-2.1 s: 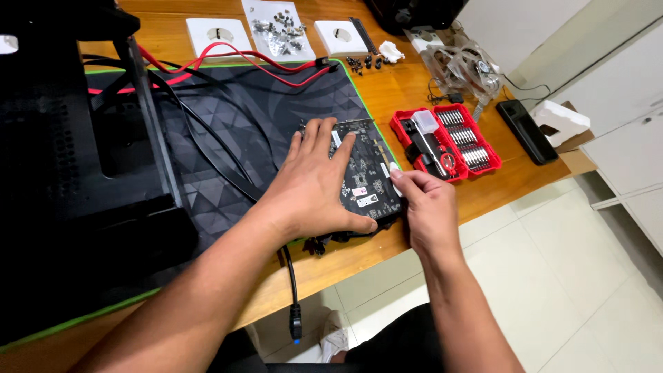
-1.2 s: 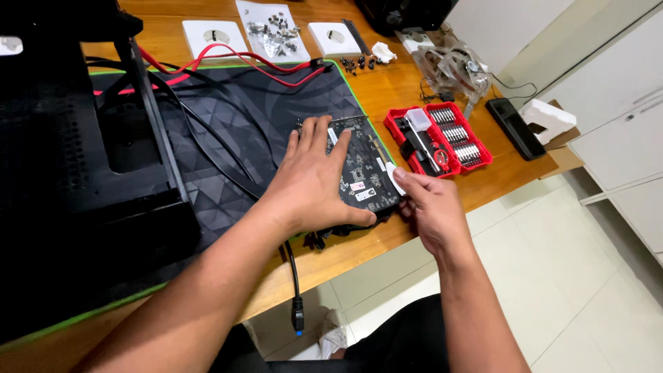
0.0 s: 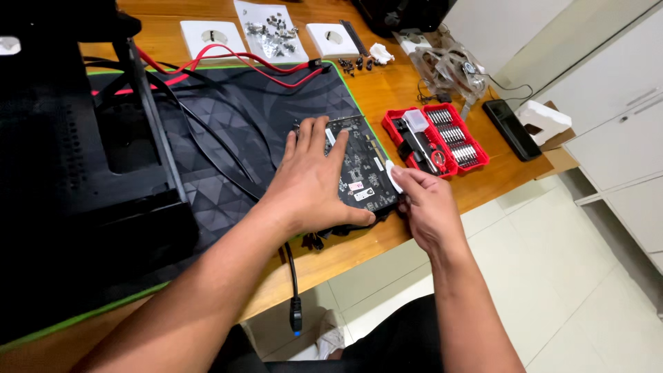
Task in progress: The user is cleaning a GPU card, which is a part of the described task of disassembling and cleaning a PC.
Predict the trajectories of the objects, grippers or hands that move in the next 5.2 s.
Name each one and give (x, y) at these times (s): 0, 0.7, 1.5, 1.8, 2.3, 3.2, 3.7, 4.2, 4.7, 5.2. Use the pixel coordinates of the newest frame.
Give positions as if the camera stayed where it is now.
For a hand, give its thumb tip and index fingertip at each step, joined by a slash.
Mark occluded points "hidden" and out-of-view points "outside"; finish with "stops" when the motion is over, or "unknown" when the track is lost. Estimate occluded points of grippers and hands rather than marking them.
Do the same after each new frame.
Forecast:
folded white cleaning tissue: (395, 176) (397, 177) (399, 181) (396, 182) (396, 184) (402, 182) (401, 184) (397, 184) (398, 180) (391, 162)
right hand: (388, 168)/(386, 173) (396, 171)/(398, 177) (396, 174)/(394, 177) (390, 172)/(389, 175) (388, 174)/(389, 179) (403, 178)/(396, 180) (400, 175)/(394, 179) (394, 174)/(392, 180) (397, 176)/(391, 175) (388, 158)/(394, 156)

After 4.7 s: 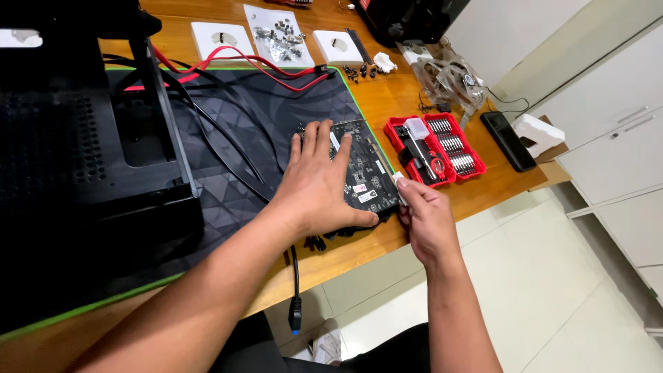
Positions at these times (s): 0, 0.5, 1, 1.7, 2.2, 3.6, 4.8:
black MSI graphics card: (352, 178) (352, 176) (360, 171) (394, 157) (394, 157) (393, 151) (389, 150)
folded white cleaning tissue: (399, 184) (394, 166) (388, 146) (396, 158) (397, 177) (436, 179) (398, 166)
left hand: (379, 220)/(347, 140) (377, 220)/(347, 139) (373, 224)/(351, 135) (384, 172)/(371, 138) (390, 168)/(382, 171) (380, 194)/(368, 113) (359, 134)/(359, 150)
right hand: (398, 180)/(392, 180) (391, 163)/(397, 160) (393, 139)/(392, 140) (406, 159)/(401, 150) (408, 166)/(394, 174) (444, 180)/(441, 177) (398, 161)/(393, 158)

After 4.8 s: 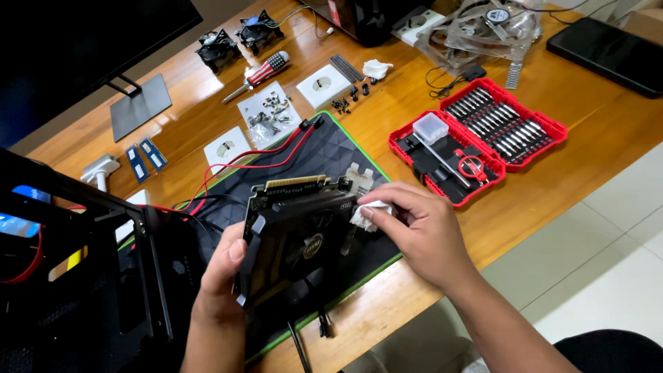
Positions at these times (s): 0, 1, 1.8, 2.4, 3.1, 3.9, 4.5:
black MSI graphics card: (300, 236) (297, 219) (319, 192) (327, 185) (325, 195) (294, 224) (285, 231)
folded white cleaning tissue: (370, 214) (390, 242) (390, 243) (390, 234) (404, 259) (388, 286) (374, 308)
left hand: (245, 246)/(290, 236) (263, 182)/(277, 169) (360, 257)/(298, 116) (353, 253)/(326, 132) (354, 270)/(322, 136) (267, 160)/(282, 152) (230, 168)/(247, 168)
right hand: (365, 210)/(361, 208) (381, 236)/(377, 234) (380, 232)/(381, 233) (384, 225)/(380, 222) (367, 263)/(374, 235) (342, 271)/(352, 277) (339, 298)/(357, 269)

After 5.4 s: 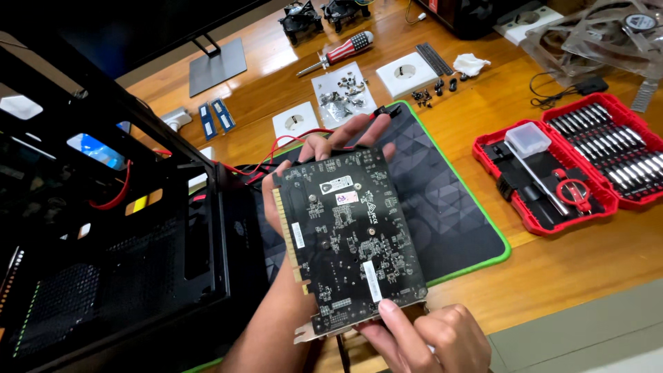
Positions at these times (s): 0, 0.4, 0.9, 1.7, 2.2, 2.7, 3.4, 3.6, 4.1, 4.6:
black MSI graphics card: (347, 238) (348, 240) (349, 240) (349, 237) (315, 214) (302, 204) (361, 225) (364, 225) (388, 202) (392, 196)
folded white cleaning tissue: hidden hidden hidden (405, 330) (465, 277) (391, 292) (448, 306) (430, 311) (504, 281) (493, 160)
left hand: (287, 168)/(316, 170) (288, 169)/(320, 170) (286, 167)/(326, 168) (293, 164)/(323, 168) (239, 158)/(277, 148) (217, 160)/(259, 144) (305, 149)/(325, 144) (328, 145)/(324, 149) (393, 147)/(357, 145) (425, 152)/(383, 124)
right hand: (361, 314)/(387, 305) (362, 316)/(385, 304) (358, 308)/(385, 295) (361, 308)/(387, 286) (440, 252)/(440, 233) (353, 278)/(359, 280) (392, 314)/(413, 257) (403, 302)/(392, 271) (471, 279)/(466, 258) (475, 155)/(486, 141)

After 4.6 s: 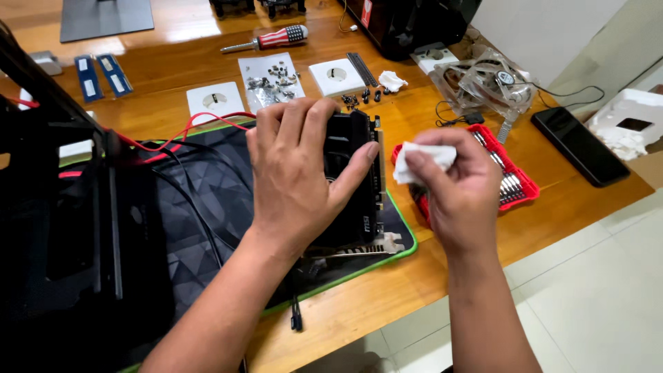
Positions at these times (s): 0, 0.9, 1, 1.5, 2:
black MSI graphics card: (337, 184) (357, 184) (359, 184) (361, 185) (364, 183)
left hand: (372, 145)/(336, 112) (387, 154)/(369, 110) (388, 153)/(371, 112) stops
right hand: (410, 155)/(418, 144) (410, 138)/(420, 134) (400, 141)/(408, 140) (392, 152)/(402, 149) (396, 145)/(407, 142)

